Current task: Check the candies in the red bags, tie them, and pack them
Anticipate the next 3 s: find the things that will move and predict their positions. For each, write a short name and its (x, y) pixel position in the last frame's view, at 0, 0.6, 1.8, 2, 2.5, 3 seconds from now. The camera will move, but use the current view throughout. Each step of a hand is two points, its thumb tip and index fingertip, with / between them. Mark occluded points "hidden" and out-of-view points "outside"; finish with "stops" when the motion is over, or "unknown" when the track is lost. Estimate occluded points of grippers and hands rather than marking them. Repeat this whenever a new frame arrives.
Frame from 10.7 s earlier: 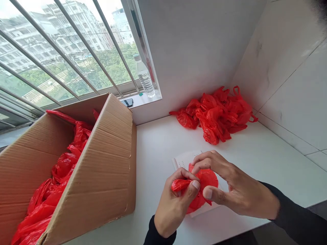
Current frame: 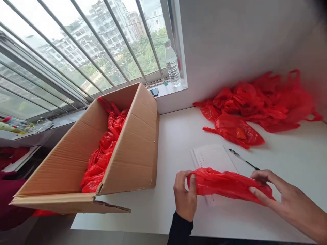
red plastic candy bag: (227, 185) (232, 180) (229, 189) (230, 191) (228, 188) (222, 193)
left hand: (196, 180)/(200, 176) (204, 186)/(201, 171) (223, 190)/(207, 177) (206, 181)/(204, 177) (210, 179)/(203, 180) (191, 171)/(189, 170)

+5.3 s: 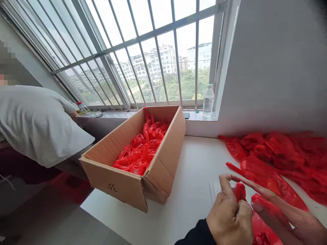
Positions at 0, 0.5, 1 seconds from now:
red plastic candy bag: (263, 225) (237, 182) (221, 213)
left hand: (240, 205)/(236, 182) (220, 185)/(234, 192) (222, 185)/(233, 212)

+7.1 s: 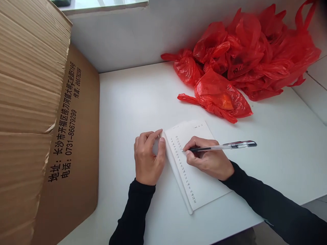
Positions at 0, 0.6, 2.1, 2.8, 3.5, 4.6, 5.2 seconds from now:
black and clear pen: (221, 147) (221, 147) (224, 147) (222, 147) (224, 146) (269, 152) (275, 138)
left hand: (162, 140)/(163, 132) (163, 140)/(164, 132) (163, 140)/(163, 131) (163, 140)/(163, 131) (164, 139)/(164, 131) (104, 116)/(86, 97) (98, 117)/(71, 103)
right hand: (189, 154)/(187, 154) (190, 154)/(186, 154) (191, 155)/(189, 155) (191, 154)/(188, 154) (192, 153)/(189, 154) (240, 153)/(240, 138) unknown

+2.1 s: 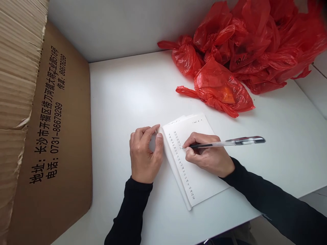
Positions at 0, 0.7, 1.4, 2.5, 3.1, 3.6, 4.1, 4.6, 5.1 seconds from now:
red plastic bag with orange candy: (221, 87) (221, 87) (221, 87) (221, 87) (221, 87) (221, 87) (219, 88) (276, 140) (242, 195)
black and clear pen: (225, 143) (223, 143) (225, 142) (270, 147) (276, 133) (279, 124) (306, 126) stops
left hand: (160, 136)/(160, 127) (160, 136)/(160, 127) (160, 135)/(160, 127) (93, 110)/(70, 88) (88, 111)/(53, 95) (96, 115)/(77, 102) (160, 173)/(159, 158) (183, 205)/(170, 171) (209, 181)/(205, 165)
right hand: (190, 151)/(187, 151) (190, 151)/(187, 150) (190, 150)/(187, 150) (240, 148)/(240, 133) unknown

